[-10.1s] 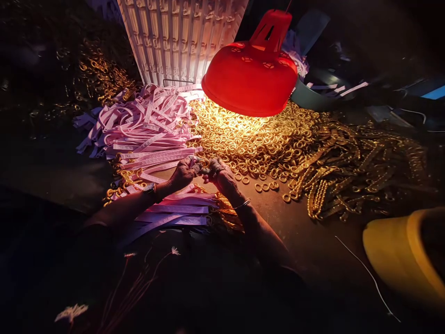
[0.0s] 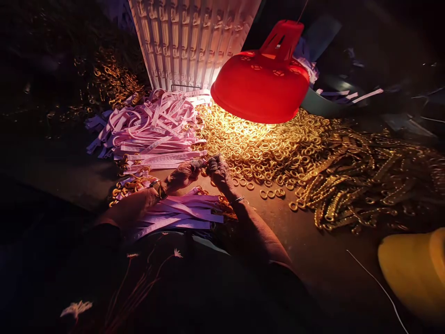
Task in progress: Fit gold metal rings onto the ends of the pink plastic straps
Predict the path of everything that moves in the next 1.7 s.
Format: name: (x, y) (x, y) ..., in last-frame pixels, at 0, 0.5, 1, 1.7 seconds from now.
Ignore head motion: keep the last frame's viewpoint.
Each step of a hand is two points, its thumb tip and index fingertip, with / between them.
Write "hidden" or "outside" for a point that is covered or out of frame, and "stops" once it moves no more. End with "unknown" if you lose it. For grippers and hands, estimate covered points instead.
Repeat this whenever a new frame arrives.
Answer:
pink strap: hidden hidden (196, 167) (186, 221)
gold chain: (211, 168) (212, 167) (212, 165) (219, 211)
gold metal ring: (207, 162) (207, 161) (207, 160) (209, 211)

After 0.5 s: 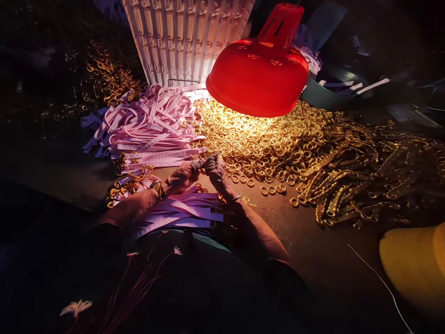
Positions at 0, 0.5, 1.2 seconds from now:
pink strap: hidden (195, 165) (185, 220)
gold chain: (211, 164) (211, 163) (219, 210)
gold metal ring: (205, 159) (206, 158) (208, 210)

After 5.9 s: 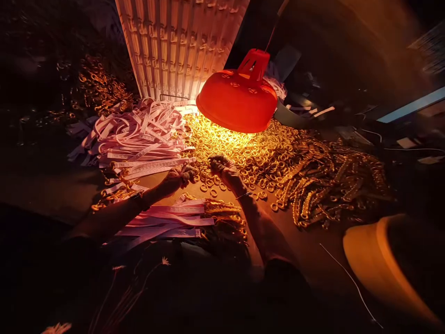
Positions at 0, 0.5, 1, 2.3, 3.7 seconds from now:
pink strap: (181, 176) (182, 180) (181, 184) hidden (182, 189)
gold chain: (193, 173) (196, 181) (196, 183) hidden (206, 195)
gold metal ring: (211, 161) (195, 175) (194, 177) hidden (201, 190)
right hand: (210, 159)/(210, 159) (196, 174)/(199, 176) unknown

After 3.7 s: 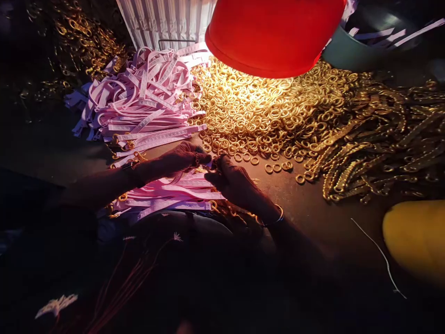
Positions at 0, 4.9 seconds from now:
left hand: (216, 158)/(204, 163) (201, 150)/(200, 152)
right hand: (207, 174)/(212, 170) (228, 134)/(219, 129)

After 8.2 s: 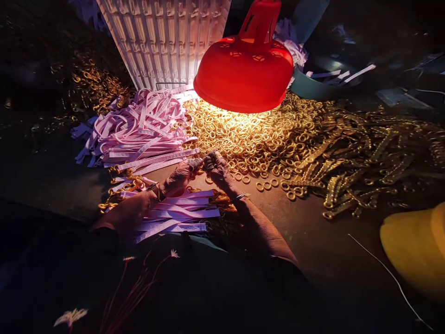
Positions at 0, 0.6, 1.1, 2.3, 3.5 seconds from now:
pink strap: (191, 169) (191, 171) (188, 181) (175, 199) (174, 199)
gold chain: (208, 166) (208, 167) (212, 184) (222, 199) (231, 195)
gold metal ring: (203, 162) (202, 165) (202, 180) (209, 196) hidden
left hand: (204, 157)/(201, 163) (206, 170)/(198, 174) (204, 178)/(194, 183) unknown
right hand: (204, 155)/(204, 163) (202, 157)/(206, 164) (194, 191)/(200, 185) (199, 211)/(210, 209) (284, 180)/(281, 171)

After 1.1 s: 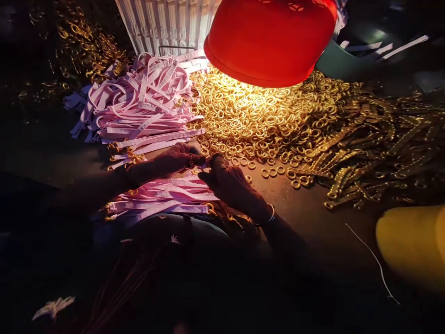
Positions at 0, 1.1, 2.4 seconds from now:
pink strap: (191, 162) (177, 180) (175, 181)
gold chain: (216, 167) (225, 183) (234, 180)
gold metal ring: (208, 161) (214, 179) hidden
right hand: (199, 172)/(205, 167) (203, 193)/(214, 192) (293, 167)/(291, 158)

